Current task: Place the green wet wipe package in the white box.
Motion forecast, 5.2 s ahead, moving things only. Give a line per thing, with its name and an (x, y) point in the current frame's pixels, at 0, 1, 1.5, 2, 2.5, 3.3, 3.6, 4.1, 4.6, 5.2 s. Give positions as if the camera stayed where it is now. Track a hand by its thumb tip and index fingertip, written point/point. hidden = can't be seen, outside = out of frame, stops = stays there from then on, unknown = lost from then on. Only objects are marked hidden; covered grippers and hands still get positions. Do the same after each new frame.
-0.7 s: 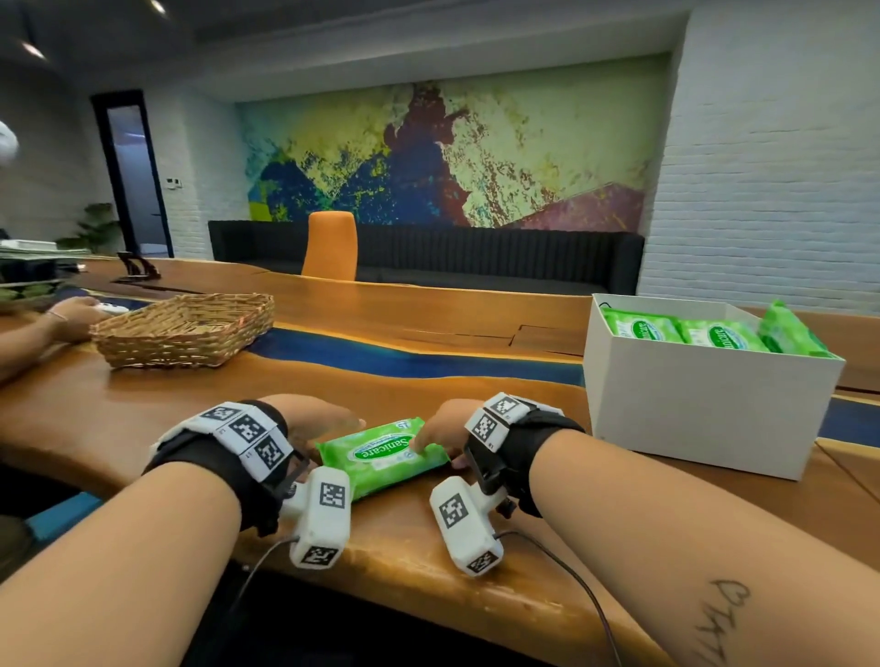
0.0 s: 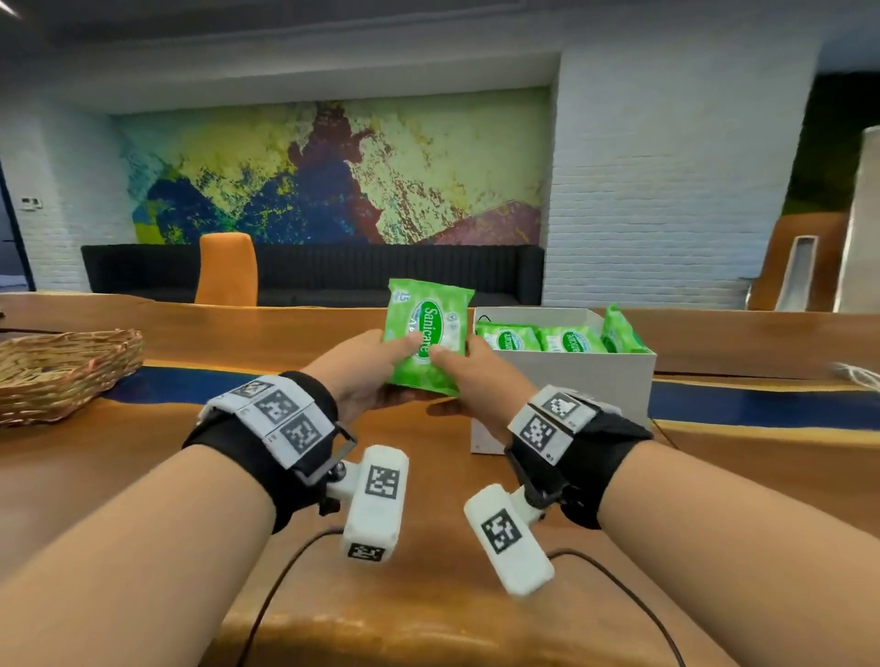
green wet wipe package: (428, 334) (679, 295) (672, 295) (646, 295) (632, 312) (631, 329) (616, 334) (612, 331) stops
green wet wipe package: (622, 334) (622, 334) (622, 332) (609, 329) (606, 330) (604, 336) (599, 336) (599, 330) stops
left hand: (419, 333)/(428, 344) (656, 321)/(638, 313) (640, 339)/(616, 320) (620, 326)/(601, 307) (619, 318)/(608, 315) (591, 316)/(588, 315) (589, 319)/(584, 316) (581, 315)/(592, 317) (501, 335)/(492, 320) (511, 320)/(504, 314)
right hand: (427, 348)/(434, 345) (697, 285)/(704, 277) (686, 284)/(691, 266) (658, 289)/(663, 262) (633, 311)/(631, 290) (641, 304)/(625, 295) (618, 331)/(610, 308) (624, 332)/(614, 311) (601, 328)/(604, 307) (604, 320)/(603, 313)

